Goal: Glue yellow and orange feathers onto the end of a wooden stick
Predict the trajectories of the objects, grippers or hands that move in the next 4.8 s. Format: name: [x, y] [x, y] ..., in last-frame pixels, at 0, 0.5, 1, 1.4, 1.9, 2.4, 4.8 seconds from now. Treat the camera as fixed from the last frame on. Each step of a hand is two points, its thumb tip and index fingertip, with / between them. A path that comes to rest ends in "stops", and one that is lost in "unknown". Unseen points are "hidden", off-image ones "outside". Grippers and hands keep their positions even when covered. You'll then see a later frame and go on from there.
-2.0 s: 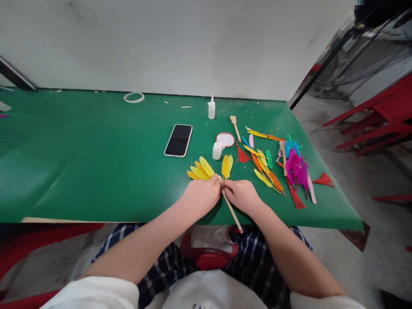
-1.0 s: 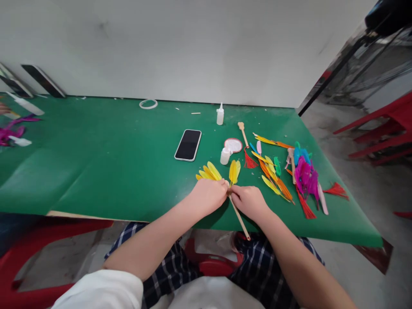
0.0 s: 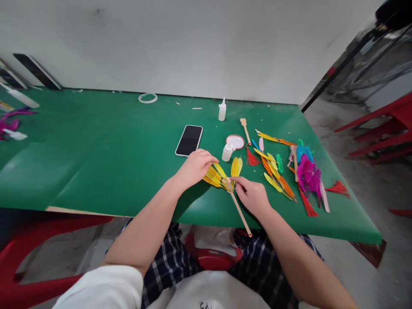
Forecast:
white plastic glue bottle: [227, 152] [227, 152] [228, 151] [242, 147] [252, 148] [262, 154] hidden
yellow feather: [220, 171] [221, 166] [209, 156] stops
left hand: [212, 161]/[219, 162] [223, 168]/[227, 164] [213, 155]/[216, 151] [210, 154]/[213, 150] [210, 154]/[214, 150] stops
right hand: [236, 184]/[231, 181] [236, 178]/[235, 180] [225, 156]/[231, 144] [236, 153]/[241, 145] [245, 148]/[249, 145] [269, 134]/[261, 146] unknown

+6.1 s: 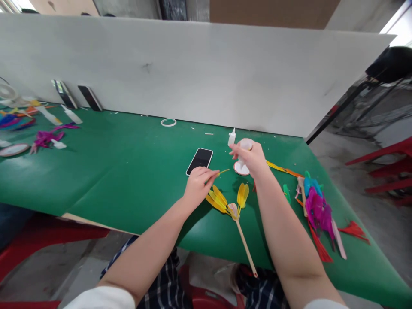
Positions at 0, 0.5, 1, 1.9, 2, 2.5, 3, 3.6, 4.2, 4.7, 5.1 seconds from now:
white plastic glue bottle: [245, 150] [245, 152] [254, 147] [257, 151] [257, 151] [252, 153] [252, 153] [253, 153] [252, 153] [255, 155] [256, 155]
yellow feather: [215, 175] [216, 176] [214, 171] [219, 182] [218, 182] [218, 181] [218, 181] [218, 181] [218, 182] [221, 183] [222, 183]
left hand: [217, 176]/[221, 172] [218, 177]/[220, 172] [212, 173]/[219, 170] [223, 183]/[233, 184] stops
right hand: [233, 143]/[236, 150] [228, 149]/[238, 156] [256, 132]/[244, 139] [266, 127]/[249, 150] [266, 126]/[249, 150] [262, 128]/[247, 150] [267, 127]/[246, 151] [269, 128]/[247, 150] [268, 127]/[245, 151] [272, 127]/[246, 153] [273, 125]/[249, 153]

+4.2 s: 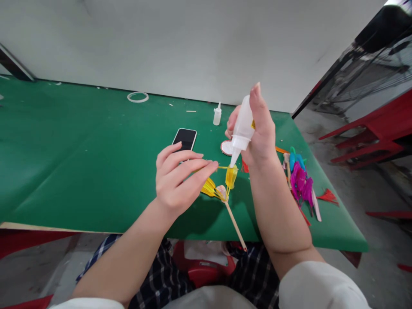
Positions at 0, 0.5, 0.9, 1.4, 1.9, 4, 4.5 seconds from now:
white plastic glue bottle: [243, 127] [247, 128] [250, 128] [250, 128] [258, 126] stops
yellow feather: [202, 167] [206, 168] [206, 168] [207, 169] [204, 173] stops
left hand: [208, 165]/[217, 168] [209, 166]/[219, 169] [210, 165]/[219, 169] [211, 167]/[220, 171] [210, 171]/[219, 175] stops
right hand: [266, 86]/[234, 125] [273, 84]/[236, 126] [274, 79]/[240, 126] [273, 71]/[242, 128] [287, 68]/[248, 129] [302, 66]/[246, 129] [302, 66]/[247, 129]

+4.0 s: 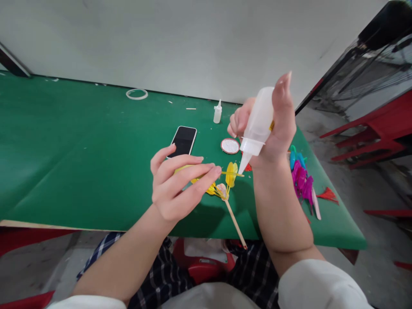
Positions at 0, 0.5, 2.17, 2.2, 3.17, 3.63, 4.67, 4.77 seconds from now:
white plastic glue bottle: [258, 126] [260, 128] [264, 126] [263, 126] [259, 128] [257, 129] [268, 128] [264, 129]
left hand: [211, 170]/[221, 175] [210, 170]/[220, 176] [207, 176]/[218, 183] stops

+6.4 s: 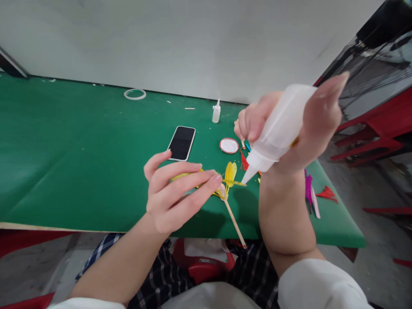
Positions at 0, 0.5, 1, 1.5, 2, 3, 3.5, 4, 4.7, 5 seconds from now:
white plastic glue bottle: [279, 130] [297, 124] [265, 127] [266, 127] [268, 128] [275, 129] [285, 132] [279, 132] [277, 132] [280, 133]

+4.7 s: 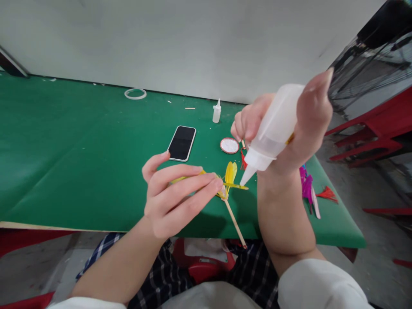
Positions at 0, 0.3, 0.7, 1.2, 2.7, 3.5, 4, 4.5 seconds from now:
white plastic glue bottle: [274, 130] [277, 131] [289, 137] [326, 119] [298, 163] [311, 172] [310, 173] [323, 177]
yellow feather: [207, 179] [208, 178] [209, 176] [197, 177] [229, 201] [227, 201] stops
left hand: [209, 180]/[220, 186] [211, 178]/[222, 186] [214, 175]/[224, 184] [200, 179]/[211, 185] [237, 206]/[246, 217] [235, 206]/[245, 215] [233, 206]/[245, 216] [231, 204]/[242, 214]

